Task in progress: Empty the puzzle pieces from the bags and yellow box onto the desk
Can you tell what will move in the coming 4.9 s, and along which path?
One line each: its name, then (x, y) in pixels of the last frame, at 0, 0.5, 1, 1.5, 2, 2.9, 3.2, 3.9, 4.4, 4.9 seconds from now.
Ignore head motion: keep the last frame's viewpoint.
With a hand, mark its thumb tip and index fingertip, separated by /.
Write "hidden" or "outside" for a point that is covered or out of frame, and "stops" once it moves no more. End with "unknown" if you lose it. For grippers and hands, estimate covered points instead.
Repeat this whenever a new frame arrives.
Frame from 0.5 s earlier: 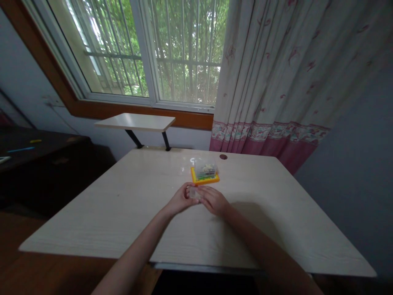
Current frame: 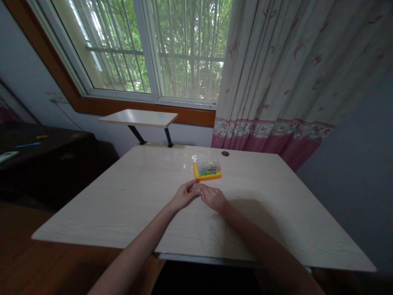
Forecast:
small clear plastic case: (197, 189) (197, 189) (195, 186) (200, 189) (175, 176) (166, 177) (174, 172) (158, 164) (163, 160) (162, 160)
clear plastic case for white pieces: (208, 165) (208, 165) (208, 165) (208, 165) (208, 165) (208, 165) (208, 165) (208, 165) (207, 164) (191, 159)
left hand: (201, 191)/(200, 181) (199, 190)/(199, 179) (199, 188)/(198, 182) (194, 188)/(193, 178) (171, 171)/(170, 165) (156, 169)/(165, 166) (159, 168)/(170, 166) (155, 160)/(152, 162) (158, 153)/(156, 156) (178, 164)/(180, 160)
right hand: (202, 193)/(197, 185) (201, 193)/(197, 185) (200, 193)/(196, 184) (209, 181)/(205, 181) (183, 176)/(179, 171) (171, 190)/(167, 176) (178, 180)/(183, 166) (189, 175)/(184, 170) (211, 168)/(212, 156) (196, 163)/(201, 152)

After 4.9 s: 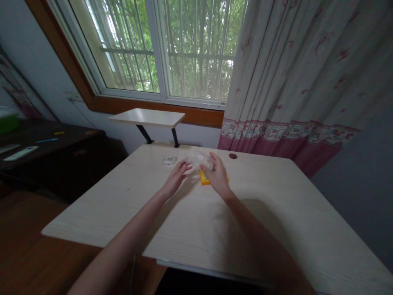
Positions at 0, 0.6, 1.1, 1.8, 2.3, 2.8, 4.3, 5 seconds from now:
clear plastic case for white pieces: (198, 161) (176, 169) (173, 169) (176, 173) (180, 176) (179, 177) hidden (155, 159)
left hand: (185, 165)/(187, 162) (176, 173)/(178, 169) unknown
right hand: (203, 166)/(209, 154) (178, 179)/(179, 170) (177, 177)/(178, 168) (184, 174)/(181, 168) (192, 171)/(188, 166) (191, 171)/(188, 166) (179, 179)/(171, 176) (226, 181)/(220, 178)

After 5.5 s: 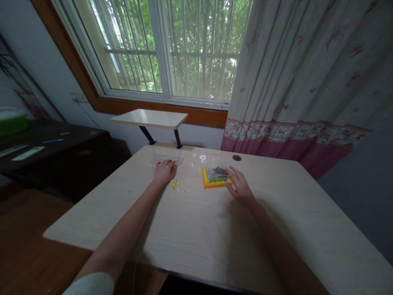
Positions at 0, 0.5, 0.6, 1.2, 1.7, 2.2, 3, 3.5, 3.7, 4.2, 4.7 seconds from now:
clear plastic case for brown pieces: (217, 173) (219, 174) (216, 170) (177, 171) (179, 170) (180, 169) (181, 171) (178, 168) (172, 166) (154, 166) (151, 169)
left hand: (173, 168)/(175, 163) (182, 163)/(184, 160) (189, 165)/(191, 162) unknown
right hand: (228, 183)/(226, 170) (220, 178)/(221, 166) (216, 173)/(217, 161) (175, 179)/(174, 171) (180, 181)/(179, 173) (186, 179)/(183, 170) (192, 175)/(187, 171) (191, 174)/(185, 167) (180, 175)/(179, 162) (192, 174)/(186, 168) (225, 175)/(221, 170)

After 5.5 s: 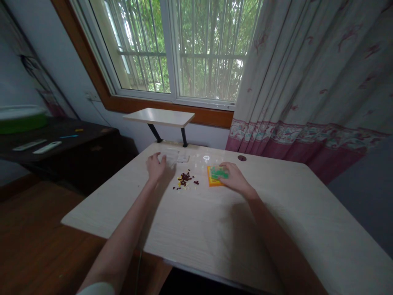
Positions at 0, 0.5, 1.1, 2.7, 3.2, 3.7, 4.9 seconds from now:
clear plastic case for green pieces: (219, 172) (190, 171) (189, 170) (171, 162) (151, 174) (156, 172) (153, 171)
yellow box: (219, 178) (219, 178) (219, 178) (219, 178) (220, 175) (219, 172) (180, 169)
left hand: (166, 156)/(162, 154) (193, 169)/(189, 159) (190, 174)/(187, 160) (169, 158)/(167, 157) (151, 170)/(147, 172) (161, 166)/(156, 162) (176, 182)/(176, 158)
right hand: (221, 177)/(220, 166) (192, 175)/(189, 168) (193, 178)/(192, 168) (194, 178)/(187, 174) (224, 190)/(219, 171) (221, 181)/(218, 169) (195, 175)/(192, 167)

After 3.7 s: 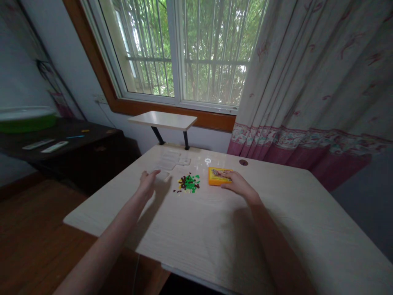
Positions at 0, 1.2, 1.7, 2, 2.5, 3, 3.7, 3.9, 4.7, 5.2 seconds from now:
yellow box: (220, 176) (181, 172) (188, 169) (192, 168) (197, 168) (193, 168) (185, 171) (189, 172) (205, 160) (202, 159)
left hand: (162, 169)/(158, 165) (177, 185)/(177, 161) (174, 185)/(182, 158) (180, 182)/(186, 155) (192, 177)/(196, 152) (180, 173)/(188, 153) (182, 174)/(183, 162) (185, 172)/(179, 163) (184, 167)/(189, 160) (179, 170)/(183, 159)
right hand: (222, 185)/(219, 173) (196, 178)/(193, 170) (204, 175)/(201, 171) (202, 180)/(201, 177) (203, 180)/(203, 178) (206, 177)/(205, 177) (189, 185)/(190, 172) (197, 180)/(194, 169) (211, 167)/(207, 161) (205, 167)/(201, 162)

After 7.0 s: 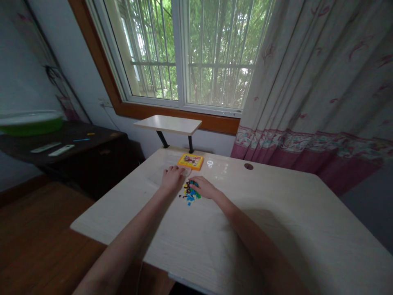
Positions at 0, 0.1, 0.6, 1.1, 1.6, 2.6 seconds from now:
pile of colorful puzzle pieces: (192, 192) (191, 191) (181, 193) (177, 191) (182, 189) (182, 189)
left hand: (183, 176)/(185, 170) (179, 176)/(181, 167) (167, 179)/(167, 172) (162, 179)/(164, 175) (164, 177)/(165, 173) (236, 198)/(233, 192)
right hand: (190, 186)/(188, 181) (189, 198)/(189, 180) (175, 203)/(176, 184) (172, 192)/(174, 181) (228, 196)/(221, 194) (251, 200)/(251, 191)

